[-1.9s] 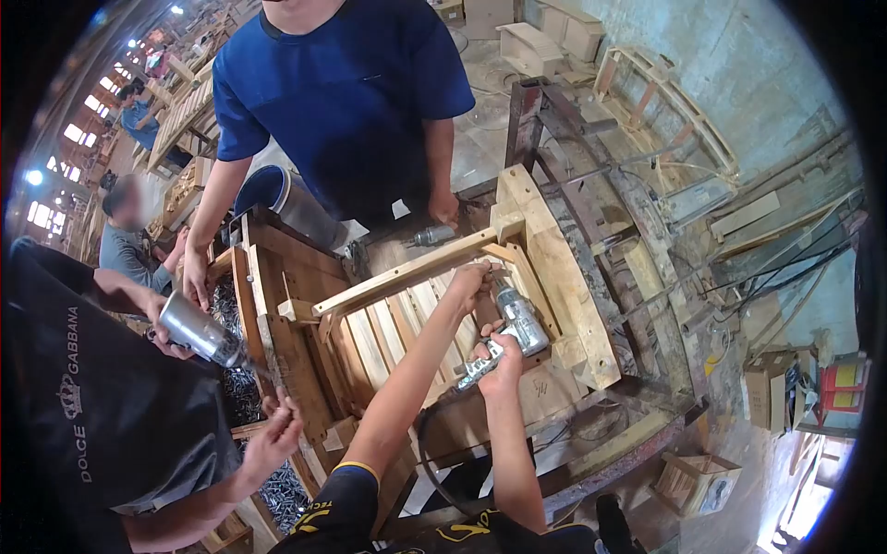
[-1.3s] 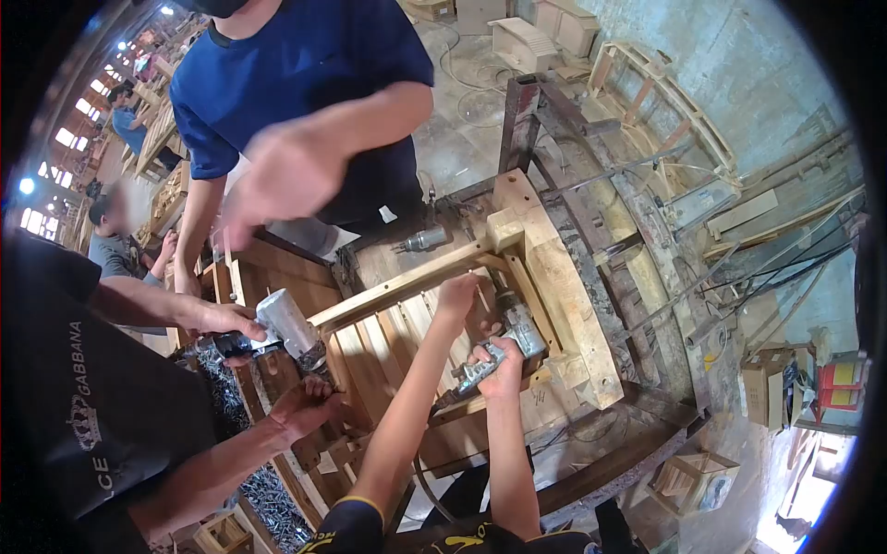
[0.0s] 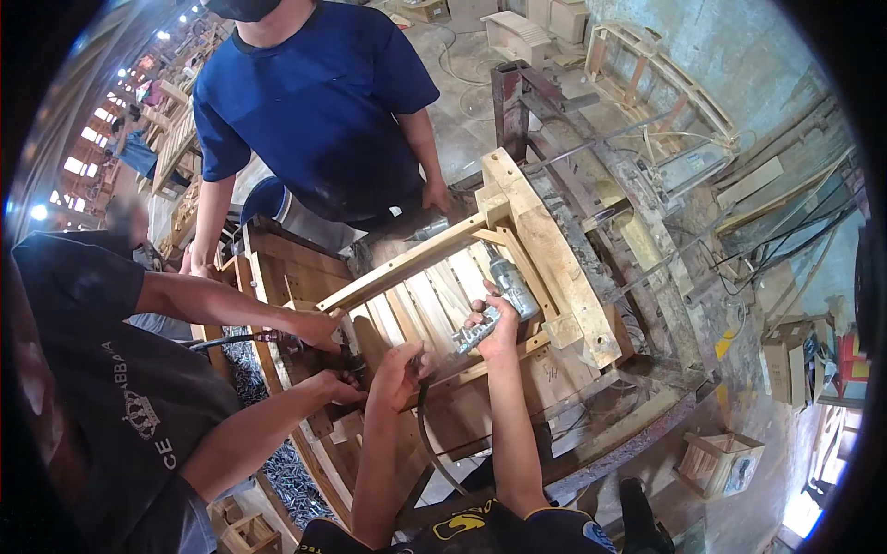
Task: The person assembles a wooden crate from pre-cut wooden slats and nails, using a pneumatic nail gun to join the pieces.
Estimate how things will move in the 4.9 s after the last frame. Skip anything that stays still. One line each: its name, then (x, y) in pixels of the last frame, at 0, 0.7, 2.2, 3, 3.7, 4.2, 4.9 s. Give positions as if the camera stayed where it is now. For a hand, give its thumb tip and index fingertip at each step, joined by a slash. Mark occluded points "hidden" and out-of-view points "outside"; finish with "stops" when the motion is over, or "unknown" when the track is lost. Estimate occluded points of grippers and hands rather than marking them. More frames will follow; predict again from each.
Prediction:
silver pneumatic screw gun: (511, 292) (511, 292) (510, 281) (513, 286) (475, 294) (436, 314) (443, 312)
left hand: (418, 342)/(428, 349) (413, 338)/(424, 347) (447, 224)/(443, 225) (444, 222)/(443, 226) (469, 236)/(468, 252) (483, 254)/(477, 256) (486, 254)/(476, 255)
right hand: (490, 298)/(487, 283) (487, 300)/(488, 288) (484, 304)/(492, 293) (488, 299)/(489, 282) (460, 331)/(469, 301) (444, 359)/(460, 316) (455, 352)/(465, 314)

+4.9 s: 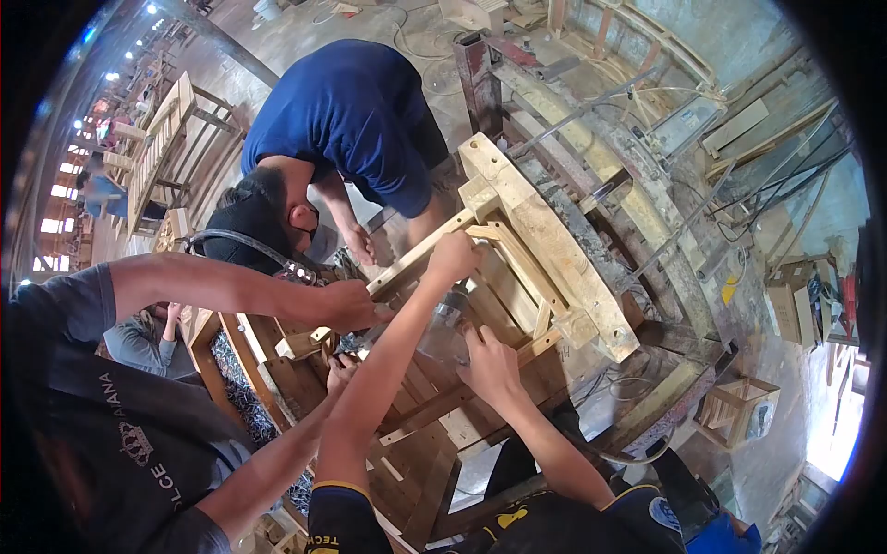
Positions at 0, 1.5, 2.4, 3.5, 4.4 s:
silver pneumatic screw gun: (445, 330) (442, 286) (434, 277) (444, 338) (444, 338)
left hand: (481, 253)/(469, 254) (401, 246)/(406, 242) (379, 258)/(388, 254) (441, 430)/(454, 426) (426, 431)/(438, 423)
right hand: (464, 367)/(469, 326) (443, 329)/(454, 295) (429, 317)/(447, 287) (469, 232)/(469, 231) (474, 260)/(472, 266)

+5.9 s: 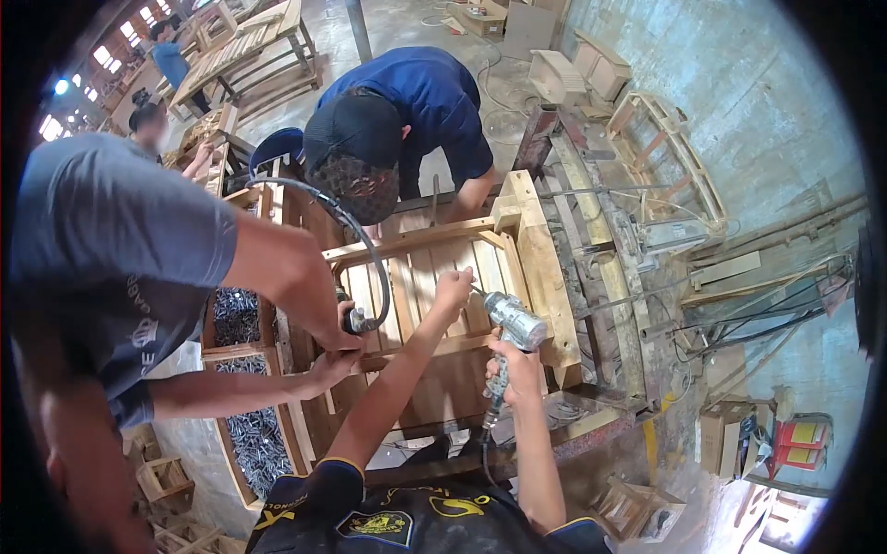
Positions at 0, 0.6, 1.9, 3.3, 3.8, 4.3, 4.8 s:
silver pneumatic screw gun: (517, 325) (506, 300) (497, 278) (430, 323) (442, 326) (446, 331) (448, 313)
left hand: (470, 267)/(474, 281) (487, 246)/(493, 255) (437, 260)/(441, 256) (485, 307)/(484, 307) (505, 311)/(502, 314) (504, 314)/(498, 314) (440, 296)/(448, 301)
right hand: (494, 342)/(498, 331) (479, 310)/(487, 298) (479, 294)/(485, 284) (422, 348)/(451, 326) (431, 343)/(460, 329) stops

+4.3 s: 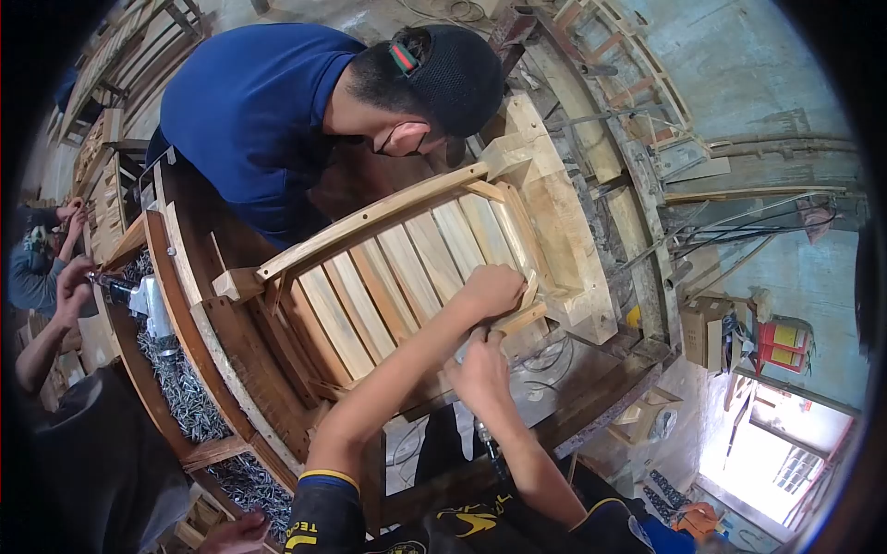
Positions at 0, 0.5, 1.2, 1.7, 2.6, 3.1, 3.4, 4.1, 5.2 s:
silver pneumatic screw gun: (468, 346) (467, 318) (549, 408) (619, 363) (605, 268) (518, 229) (500, 229) (491, 243) (669, 328)
left hand: (521, 289)/(510, 289) (441, 293)/(451, 294) (457, 357)/(459, 345) (533, 318)/(535, 308) (522, 279)/(529, 275) (520, 282)/(530, 267) (519, 282)/(528, 263) (390, 344)/(385, 340) (396, 349)/(394, 349)
right hand: (452, 360)/(482, 334) (450, 352)/(473, 336) (553, 450)/(552, 403) (616, 401)/(622, 385) (616, 289)/(622, 235) (535, 250)/(520, 195) (518, 239)/(498, 196) (505, 238)/(485, 203) (673, 346)/(706, 306)

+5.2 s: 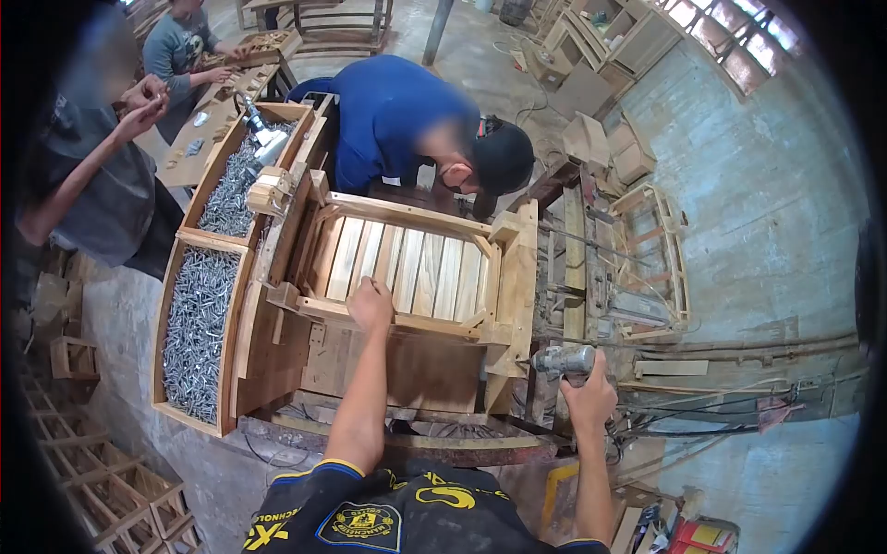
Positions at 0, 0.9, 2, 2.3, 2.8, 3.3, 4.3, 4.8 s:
silver pneumatic screw gun: (565, 363) (549, 386) (558, 386) stops
left hand: (375, 283)/(372, 286) (381, 289)/(377, 291) (350, 287)/(341, 287) (347, 285)/(339, 288) (342, 284)/(336, 288) (338, 281)/(333, 281) (341, 277)/(334, 280) (335, 286)/(328, 289)
right hand: (566, 382)/(600, 349) (537, 402)/(576, 393) (435, 303)/(443, 307) (434, 304)/(440, 308) (432, 305)/(443, 305) (432, 304)/(443, 307) (431, 304)/(438, 310) (432, 306)/(436, 311)

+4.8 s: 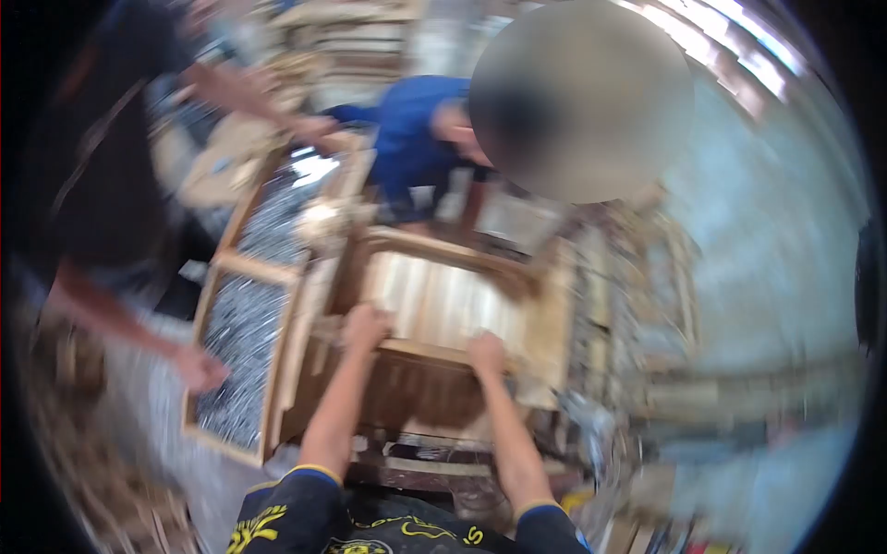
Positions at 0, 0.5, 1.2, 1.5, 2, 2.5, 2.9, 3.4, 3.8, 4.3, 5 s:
left hand: (383, 319)/(375, 321) (516, 407)/(519, 397) unknown
right hand: (473, 341)/(476, 345) (463, 490)/(472, 488) (430, 469)/(437, 471) (430, 474)/(435, 477) (433, 466)/(435, 470) (433, 470)/(436, 475) (434, 470)/(436, 478) (437, 466)/(441, 471) (439, 464)/(442, 467) outside outside

